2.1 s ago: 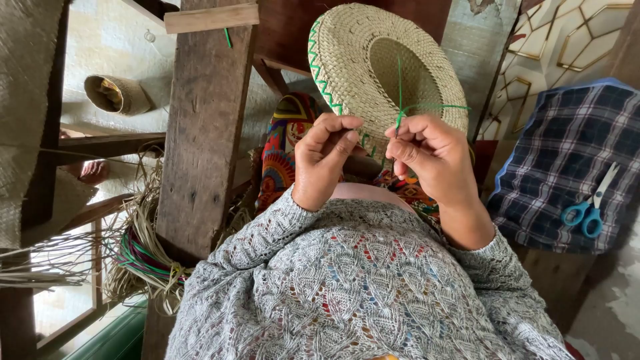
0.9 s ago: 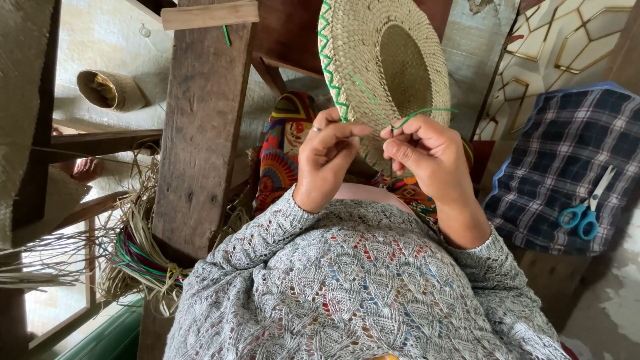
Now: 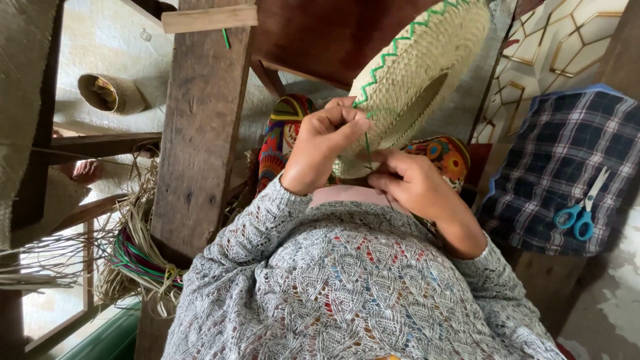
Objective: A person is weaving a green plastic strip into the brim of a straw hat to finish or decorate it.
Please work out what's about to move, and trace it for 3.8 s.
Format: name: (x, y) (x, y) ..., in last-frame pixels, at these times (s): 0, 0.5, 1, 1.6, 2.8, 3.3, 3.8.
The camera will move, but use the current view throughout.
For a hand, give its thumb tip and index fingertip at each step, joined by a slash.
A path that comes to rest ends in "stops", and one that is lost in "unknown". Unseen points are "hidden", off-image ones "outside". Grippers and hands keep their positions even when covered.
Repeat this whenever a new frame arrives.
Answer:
small woven straw hat: (415, 82) (398, 81) (401, 82) (406, 101) (400, 97) (398, 95) (404, 92)
metal needle: (383, 177) (381, 192) (389, 194) (418, 170) hidden hidden hidden
green plastic strip: (367, 145) (361, 136) (411, 84) (411, 151) (443, 140) (438, 127) (398, 173)
left hand: (366, 119)/(368, 121) (346, 99)/(348, 103) (366, 121)/(367, 110) (379, 152)/(379, 148) (382, 149)/(384, 143) (375, 140)/(374, 135) (382, 140)/(385, 135)
right hand: (368, 172)/(363, 165) (370, 173)/(373, 171) (382, 167)/(385, 160) (413, 158)/(414, 147) (432, 152)/(429, 145) (424, 165)/(420, 160) (400, 187)/(401, 184)

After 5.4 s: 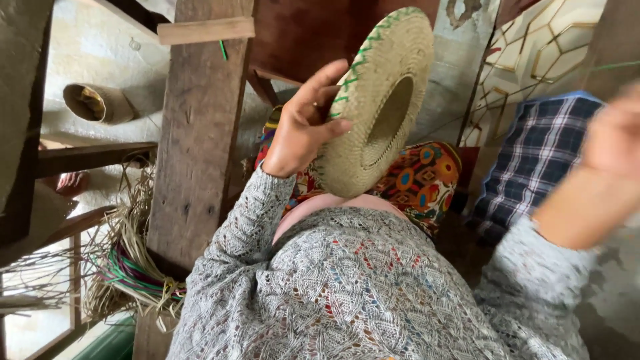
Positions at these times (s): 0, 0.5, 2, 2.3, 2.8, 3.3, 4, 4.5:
small woven straw hat: (380, 102) (376, 119) (367, 124) stops
metal needle: hidden (383, 75) (374, 90) stops
green plastic strip: hidden (409, 17) (380, 44) (381, 39) (375, 46) (377, 48) stops
left hand: (352, 127)/(345, 72) (365, 145)/(366, 110) (362, 147)/(362, 121) (357, 135)/(360, 118) (354, 128)/(358, 121) (355, 130)/(356, 121) stops

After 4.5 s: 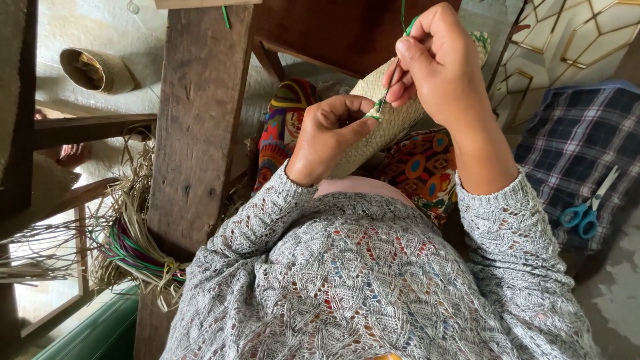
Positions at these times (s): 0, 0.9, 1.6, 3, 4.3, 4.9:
small woven straw hat: (385, 115) (385, 115) (386, 113) (394, 78) (403, 96) (410, 95)
metal needle: (394, 74) (392, 76) (390, 79) (402, 105) (405, 123) (416, 127)
green plastic strip: (408, 24) (406, 24) (402, 27) (453, 68) (472, 88) (483, 93)
left hand: (375, 120)/(375, 108) (360, 106)/(370, 107) (371, 121)/(372, 118) (349, 119)/(348, 112) (361, 122)/(362, 130) (374, 142)/(381, 116)
right hand: (402, 41)/(411, 45) (400, 40)/(409, 45) (397, 44)/(406, 48) (435, 84)/(440, 89) (439, 111)/(443, 109) (454, 114)/(456, 110)

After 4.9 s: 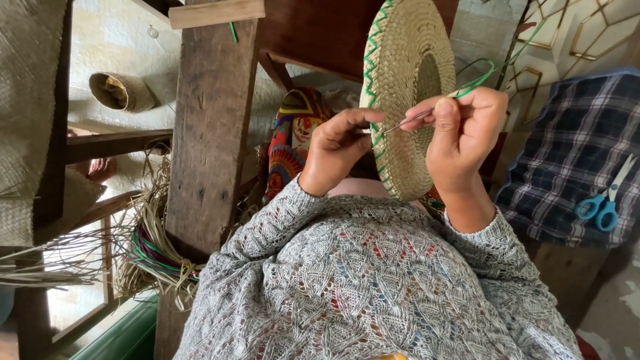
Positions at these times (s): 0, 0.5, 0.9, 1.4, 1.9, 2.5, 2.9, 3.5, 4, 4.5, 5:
small woven straw hat: (408, 90) (411, 90) (409, 90) (412, 89) (416, 88) (418, 92) (418, 90) (417, 91) (420, 92) (430, 87) (460, 126)
metal needle: (414, 118) (418, 119) (418, 120) (434, 130) (431, 137) (431, 137) (427, 132) (428, 138) (431, 145) (428, 137) (429, 137)
green plastic strip: (476, 80) (481, 81) (480, 86) (493, 105) (488, 126) (488, 125) (480, 103) (472, 102) (483, 109) (478, 100) (539, 80)
left hand: (377, 137)/(381, 112) (375, 134)/(384, 118) (376, 134)/(383, 119) (381, 131)/(391, 123) (378, 138)/(391, 117) (387, 143)/(391, 112) (386, 141)/(390, 111) (386, 144)/(393, 113) (386, 146)/(395, 112) (412, 143)/(422, 103) (477, 124)/(495, 95)
right hand: (449, 102)/(452, 100) (452, 105)/(457, 101) (451, 107)/(457, 105) (463, 120)/(467, 122) (459, 133)/(463, 128) (459, 136)/(470, 133) (453, 126)/(464, 125) (436, 139)/(441, 137) (433, 142)/(447, 149) (446, 127)/(454, 136) (512, 101)/(503, 107)

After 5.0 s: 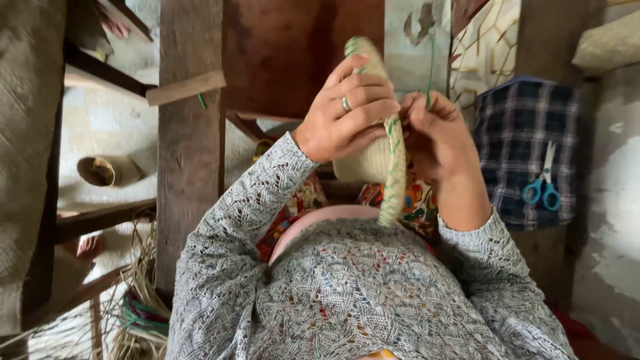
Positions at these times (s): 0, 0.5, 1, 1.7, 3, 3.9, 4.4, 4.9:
small woven straw hat: (380, 135) (370, 181) (337, 153) (341, 161) (357, 154) (352, 151) (351, 142) (352, 148)
metal needle: (372, 152) (372, 151) (373, 151) (382, 152) (396, 67) (424, 72) hidden hidden
green plastic strip: (429, 92) (411, 124) (394, 107) (397, 133) (418, 83) (372, 93) (447, 39) (431, 100)
left hand: (392, 131)/(397, 108) (390, 184)/(393, 177) (377, 177)/(373, 177) (370, 179)/(375, 175) (379, 105)/(377, 105) (366, 105)/(377, 102) (358, 97)/(370, 95) (358, 103)/(359, 97)
right hand: (416, 111)/(412, 116) (423, 98)/(419, 111) (370, 144)/(383, 157) (365, 163)/(370, 149) (383, 83)/(390, 84) (379, 87)/(383, 84) (543, 6)/(531, 20) unknown

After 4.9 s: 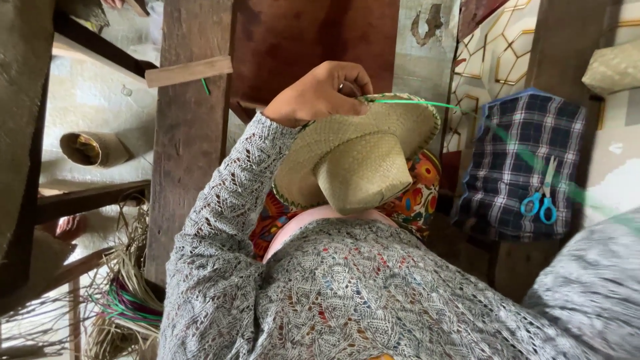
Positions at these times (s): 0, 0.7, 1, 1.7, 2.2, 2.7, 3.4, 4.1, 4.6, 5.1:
small woven straw hat: (358, 155) (354, 174) (355, 176) (367, 172) (371, 175) (373, 176) (382, 171) (382, 152) (383, 158) (398, 164)
metal needle: hidden (423, 94) (405, 101) (448, 124) hidden hidden hidden hidden hidden hidden
green plastic strip: (445, 114) (420, 181) (442, 183) (405, 156) (400, 169) (401, 170) (407, 163) (388, 196) (379, 170) (472, 172)
left hand: (368, 110)/(370, 103) (367, 136)/(370, 122) (366, 142)/(369, 126) (360, 153)/(364, 135) (357, 170)/(358, 149) (355, 154)/(364, 153) (356, 162)/(363, 162) (361, 155)/(367, 148) (368, 151)/(370, 140) (364, 168)/(383, 155)

